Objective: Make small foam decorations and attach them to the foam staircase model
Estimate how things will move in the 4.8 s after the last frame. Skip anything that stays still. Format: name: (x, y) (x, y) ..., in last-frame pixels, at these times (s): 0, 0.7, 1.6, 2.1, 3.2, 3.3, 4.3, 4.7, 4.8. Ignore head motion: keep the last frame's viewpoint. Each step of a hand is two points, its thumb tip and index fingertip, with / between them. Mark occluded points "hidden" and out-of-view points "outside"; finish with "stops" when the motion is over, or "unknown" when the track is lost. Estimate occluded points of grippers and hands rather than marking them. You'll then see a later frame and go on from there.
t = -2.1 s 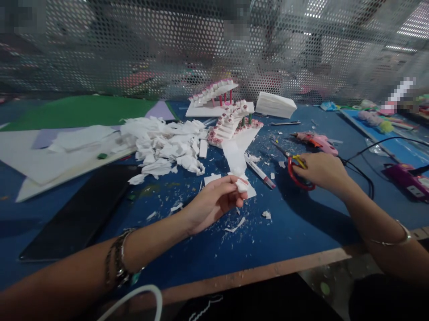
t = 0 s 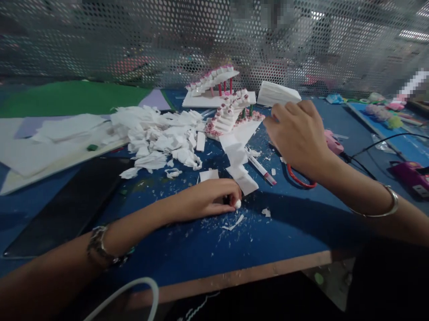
white and pink marker: (261, 169) (274, 175) (301, 183) (378, 130) (335, 149) (335, 154) (282, 209) (286, 208) (286, 208)
white tissue strip: (234, 150) (234, 150) (261, 174) (244, 167) (212, 142) stops
left hand: (236, 209)/(235, 208) (234, 208)/(248, 203) (247, 197)/(251, 165) (226, 148)/(226, 151) unknown
right hand: (269, 130)/(266, 133) (265, 161)/(263, 163) (288, 185)/(276, 184) (370, 115)/(358, 121) (317, 137)/(307, 143) (312, 144)/(306, 150) (260, 211)/(252, 213) stops

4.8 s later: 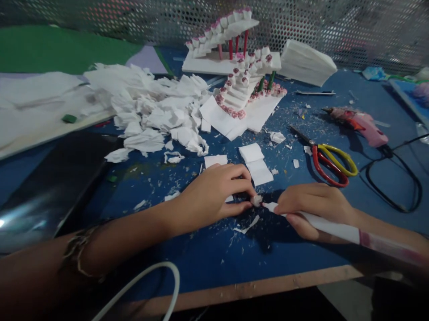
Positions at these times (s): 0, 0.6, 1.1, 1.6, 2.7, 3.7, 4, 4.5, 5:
white and pink marker: (340, 231) (338, 240) (330, 241) (332, 242) (335, 238) (334, 231) (334, 230) (338, 221) (337, 216)
left hand: (250, 202)/(254, 200) (250, 201)/(258, 205) (250, 201)/(252, 201) (250, 203)/(250, 200) (249, 201)/(254, 200) (248, 209)/(255, 203) (250, 215)/(254, 209) stops
right hand: (286, 215)/(277, 218) (276, 222)/(274, 220) (272, 218)/(270, 222) (276, 213)/(277, 220) (276, 212)/(276, 221) (274, 212)/(275, 215) (275, 210)/(277, 212) (273, 208)/(277, 208) (273, 207)/(277, 206)

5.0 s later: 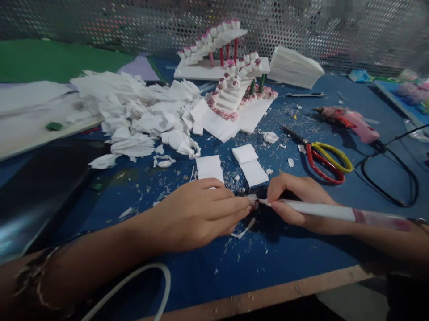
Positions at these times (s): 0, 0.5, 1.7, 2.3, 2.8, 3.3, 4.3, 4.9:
white and pink marker: (335, 212) (331, 208) (333, 208) (333, 204) (330, 205) (337, 195) (347, 197) (331, 209)
left hand: (243, 216)/(250, 212) (243, 217)/(251, 212) (243, 220)/(250, 211) (244, 219)/(249, 211) (245, 218)/(253, 212) (241, 206)/(256, 200) (241, 205)/(253, 205) (239, 205)/(246, 204)
right hand: (268, 207)/(272, 206) (267, 204)/(273, 203) (268, 208)/(273, 210) (269, 207)/(275, 206) (270, 206)/(275, 206) (278, 192)/(283, 196) (292, 188)/(294, 187) (268, 206)/(277, 208)

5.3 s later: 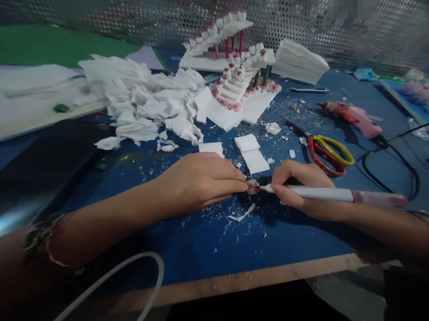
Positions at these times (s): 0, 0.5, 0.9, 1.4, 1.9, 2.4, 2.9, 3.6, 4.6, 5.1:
white and pink marker: (333, 194) (333, 195) (334, 186) (326, 185) (329, 185) (331, 192) (332, 202) (334, 235) (333, 241) (330, 187)
left hand: (239, 188)/(248, 190) (237, 189)/(247, 191) (225, 191)/(253, 190) (225, 197)/(251, 192) (227, 201)/(251, 194) stops
right hand: (269, 189)/(278, 192) (268, 190)/(277, 192) (273, 186)/(281, 183) (275, 187)/(282, 189) (274, 185)/(282, 189) (272, 190)/(280, 194) (271, 195)/(278, 199) (273, 205)/(279, 214) (271, 207)/(276, 215) (275, 185)/(283, 190)

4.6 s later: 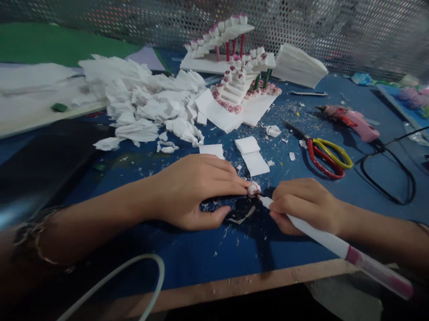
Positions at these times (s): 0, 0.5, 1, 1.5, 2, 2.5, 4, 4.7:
white and pink marker: (333, 244) (330, 191) (327, 186) (327, 184) (326, 181) (326, 179) (329, 171) (329, 166)
left hand: (230, 205)/(251, 196) (228, 205)/(249, 196) (226, 208)/(255, 197) (225, 211)/(259, 201) (222, 212)/(258, 202) (223, 212)/(257, 200) (233, 199)/(256, 193) (245, 194)/(262, 184)
right hand: (272, 210)/(277, 218) (276, 188)/(283, 192) (277, 183)/(283, 189) (278, 182)/(286, 189) (277, 182)/(284, 188) (276, 181)/(284, 188) (284, 170)/(291, 178) (290, 162)/(297, 171)

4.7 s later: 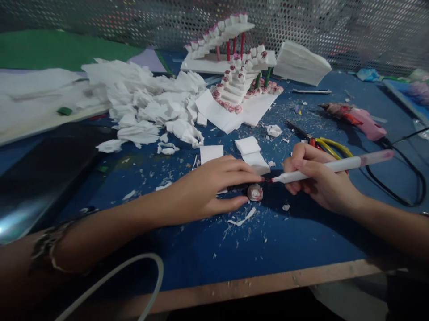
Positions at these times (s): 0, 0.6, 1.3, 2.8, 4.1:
white and pink marker: (332, 167) (337, 171) (324, 186) (329, 187) (329, 191)
left hand: (245, 195)/(263, 186) (251, 210)/(253, 185) (248, 201)/(251, 199) stops
right hand: (291, 163)/(298, 172) (294, 165)/(300, 174) (272, 188)/(281, 194) (275, 189)/(284, 197) (271, 192)/(282, 196)

